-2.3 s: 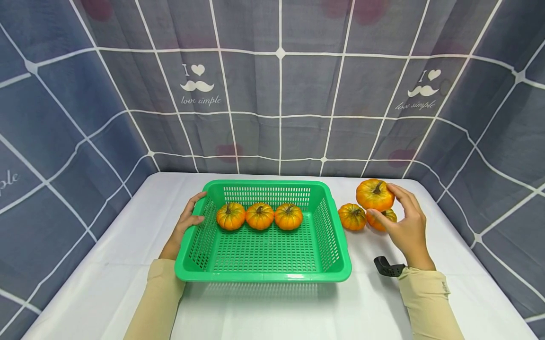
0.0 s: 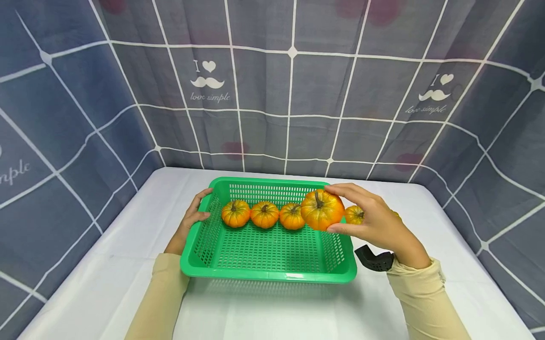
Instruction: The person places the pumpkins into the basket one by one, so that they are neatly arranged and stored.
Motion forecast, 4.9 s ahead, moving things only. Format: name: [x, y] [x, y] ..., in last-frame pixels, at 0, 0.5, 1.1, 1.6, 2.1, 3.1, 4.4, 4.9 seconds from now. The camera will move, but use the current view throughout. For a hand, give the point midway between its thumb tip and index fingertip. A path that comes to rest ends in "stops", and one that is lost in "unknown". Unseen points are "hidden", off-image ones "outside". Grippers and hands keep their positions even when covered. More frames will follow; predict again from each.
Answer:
small orange pumpkin: [323, 210] [298, 217] [281, 221] [268, 226] [257, 233] [238, 243] [229, 242] [229, 242]
right hand: [327, 212] [301, 218] [282, 220] [268, 225] [255, 232] [237, 242] [229, 239] [231, 232]

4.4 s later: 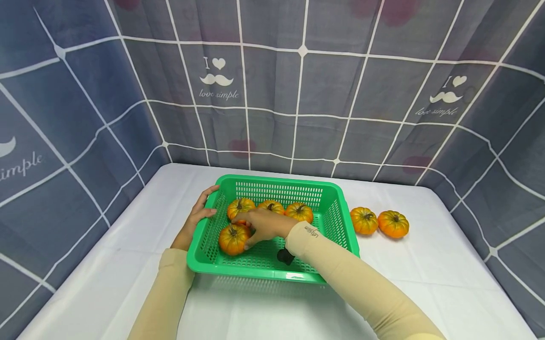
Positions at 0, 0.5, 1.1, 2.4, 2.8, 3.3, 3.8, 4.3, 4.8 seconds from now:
right hand: [234, 237] [237, 230] [241, 226] [268, 196] [285, 193] [306, 194] [323, 196] [339, 202] [353, 201]

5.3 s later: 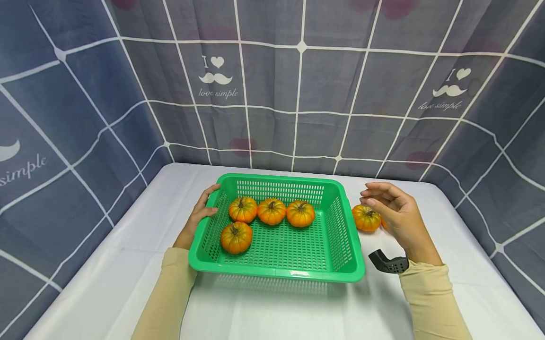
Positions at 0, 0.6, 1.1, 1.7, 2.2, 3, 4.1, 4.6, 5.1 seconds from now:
small orange pumpkin: [387, 224] [387, 224] [387, 224] [387, 224] [387, 224] [387, 224] [403, 221] [405, 219] [408, 214]
right hand: [366, 196] [380, 195] [390, 195] [406, 201] [410, 209] [406, 216] [403, 220] [405, 217] [408, 211]

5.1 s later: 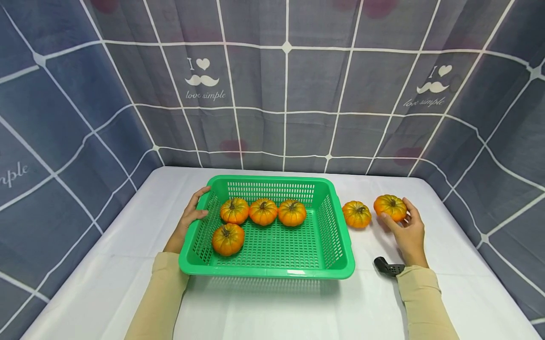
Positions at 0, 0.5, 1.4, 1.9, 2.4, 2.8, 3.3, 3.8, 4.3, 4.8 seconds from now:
small orange pumpkin: [390, 209] [386, 204] [381, 195] [374, 193] [366, 194] [357, 198] [346, 202] [333, 207] [316, 212] [298, 215]
right hand: [397, 206] [392, 202] [386, 195] [378, 193] [370, 194] [361, 199] [351, 204] [338, 209] [320, 213] [303, 215]

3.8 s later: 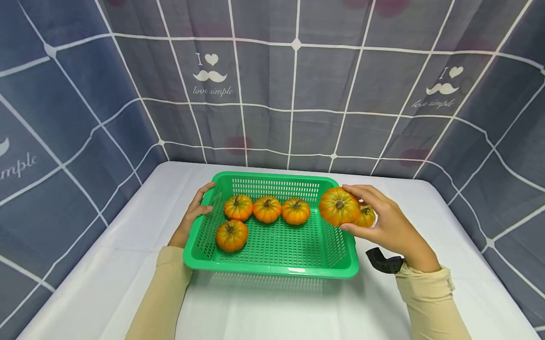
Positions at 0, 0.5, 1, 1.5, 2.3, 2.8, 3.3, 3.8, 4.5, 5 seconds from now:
small orange pumpkin: [339, 207] [321, 211] [303, 213] [292, 219] [283, 227] [279, 230] [274, 235] [267, 238] [262, 236] [262, 236]
right hand: [343, 209] [324, 213] [308, 214] [294, 219] [284, 226] [279, 228] [274, 235] [267, 238] [264, 234] [264, 233]

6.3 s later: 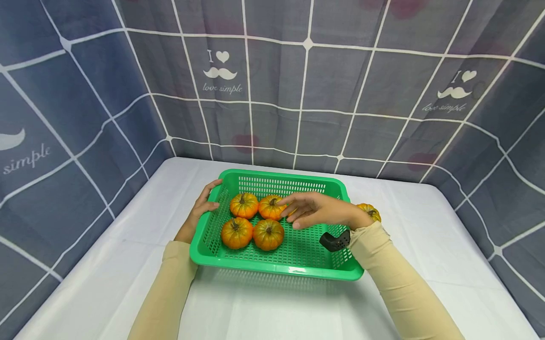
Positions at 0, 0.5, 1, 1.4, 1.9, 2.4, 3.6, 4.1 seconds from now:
right hand: [283, 217] [299, 210] [315, 207] [328, 206] [345, 206] [361, 206] [378, 203] [380, 210]

